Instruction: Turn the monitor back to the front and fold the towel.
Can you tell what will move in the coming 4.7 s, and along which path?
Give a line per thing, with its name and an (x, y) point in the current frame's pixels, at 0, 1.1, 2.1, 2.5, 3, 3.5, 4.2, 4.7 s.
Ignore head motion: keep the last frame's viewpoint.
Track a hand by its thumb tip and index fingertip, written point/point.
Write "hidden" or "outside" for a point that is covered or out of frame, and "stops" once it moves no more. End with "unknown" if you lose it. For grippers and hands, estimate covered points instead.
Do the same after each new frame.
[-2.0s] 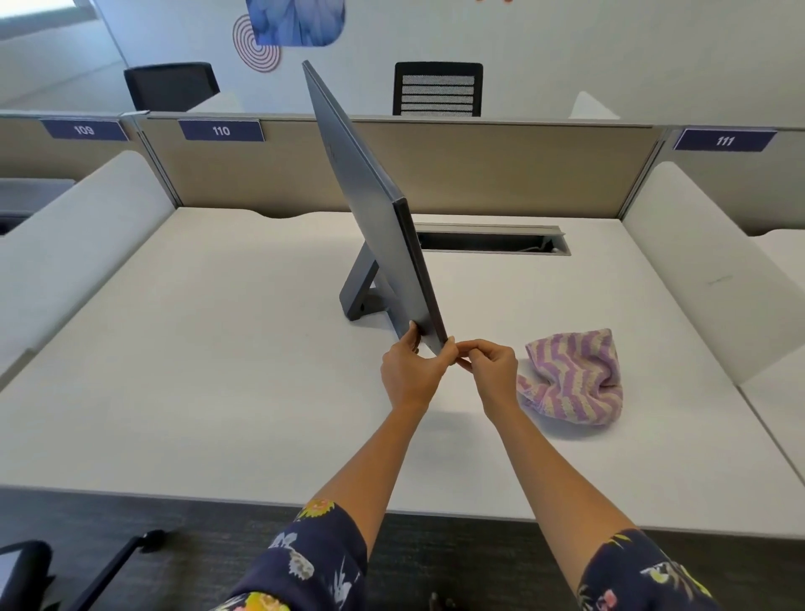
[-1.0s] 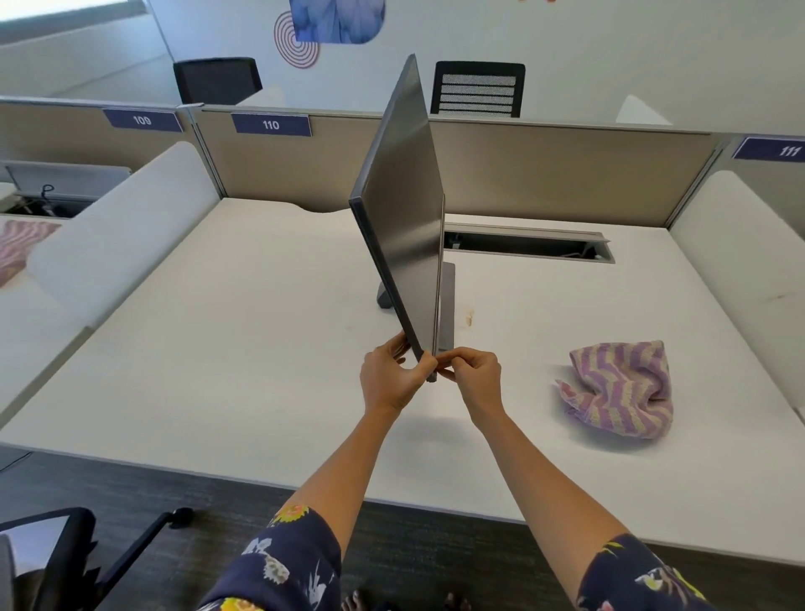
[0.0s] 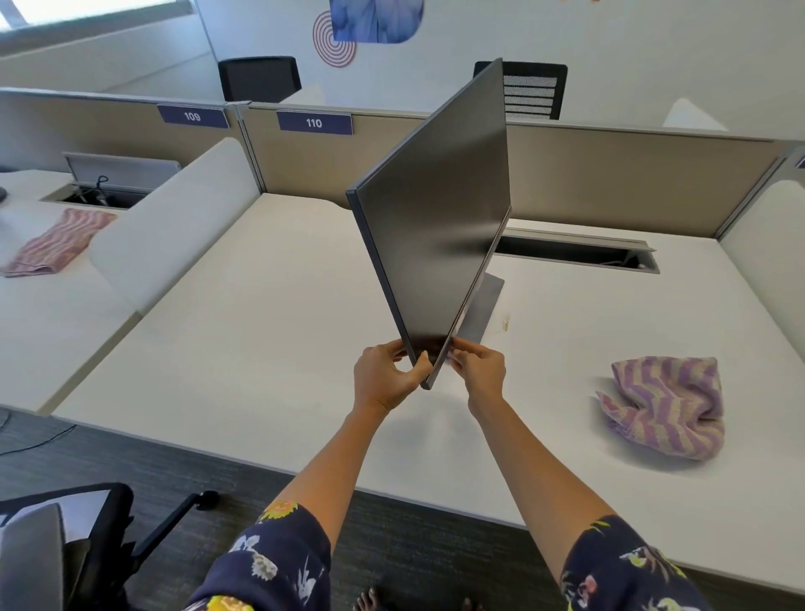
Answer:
black computer monitor: (440, 224) (428, 222) (424, 224) (415, 223) (411, 225) (412, 220) (423, 202) (435, 195)
left hand: (426, 352)/(418, 345) (341, 329)/(337, 332) (425, 368)/(396, 341) (445, 354)/(419, 325) (447, 350)/(434, 320) (438, 345)/(436, 319) (417, 326)/(423, 304) (405, 314)/(418, 294)
right hand: (457, 356)/(454, 344) (405, 354)/(399, 342) (463, 345)/(466, 338) (475, 343)/(471, 328) (464, 343)/(462, 328) (459, 338)/(461, 327) (440, 323)/(447, 317) (431, 312)/(442, 308)

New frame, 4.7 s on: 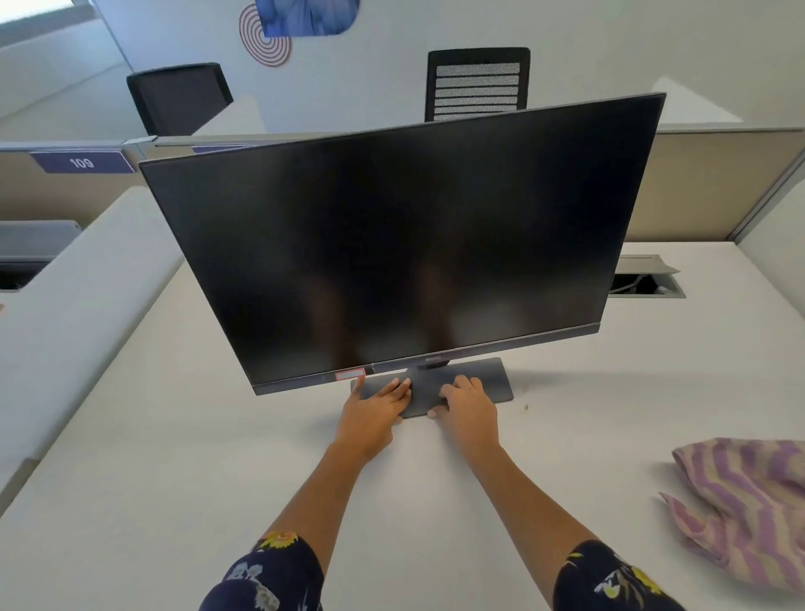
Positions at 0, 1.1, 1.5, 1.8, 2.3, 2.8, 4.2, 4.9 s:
black computer monitor: (415, 252) (418, 238) (416, 241) (417, 241) (419, 232) (415, 240) stops
left hand: (396, 410)/(410, 377) (383, 390)/(401, 356) (395, 390)/(402, 362) (395, 393)/(403, 363) (398, 387)/(403, 356) (408, 400)/(408, 368) (631, 457)/(620, 411) (685, 440)/(673, 403)
right hand: (430, 401)/(441, 389) (420, 392)/(435, 378) (441, 398)/(454, 382) (445, 398)/(455, 383) (447, 385)/(457, 370) (442, 391)/(452, 375) (649, 468)/(646, 448) (738, 425)/(712, 426)

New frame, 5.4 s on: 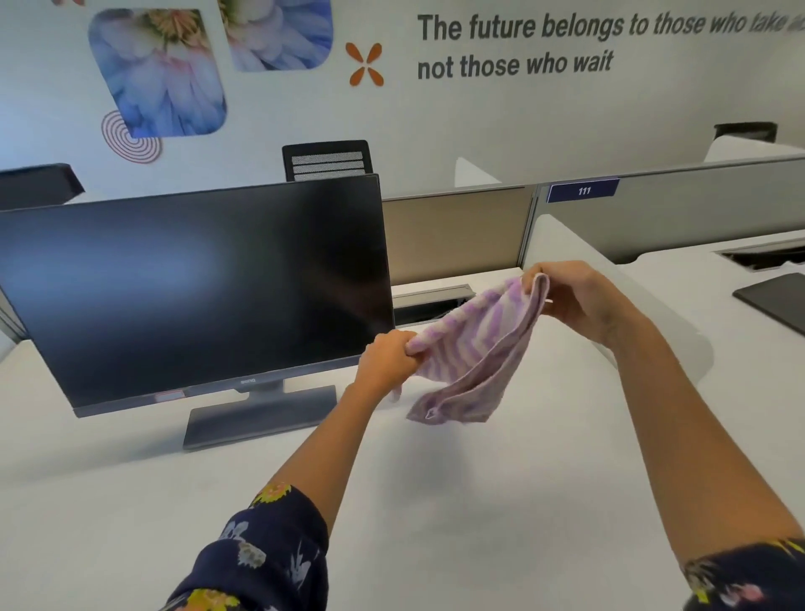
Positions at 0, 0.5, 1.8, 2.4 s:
purple and white zigzag towel: (478, 353) (462, 360) (477, 360) (487, 419)
left hand: (429, 349)/(424, 354) (416, 325)/(408, 339) (444, 314)/(436, 309) (492, 435)/(462, 433)
right hand: (531, 280)/(526, 297) (510, 305)/(502, 298) (510, 309)/(496, 304) (551, 410)/(537, 414)

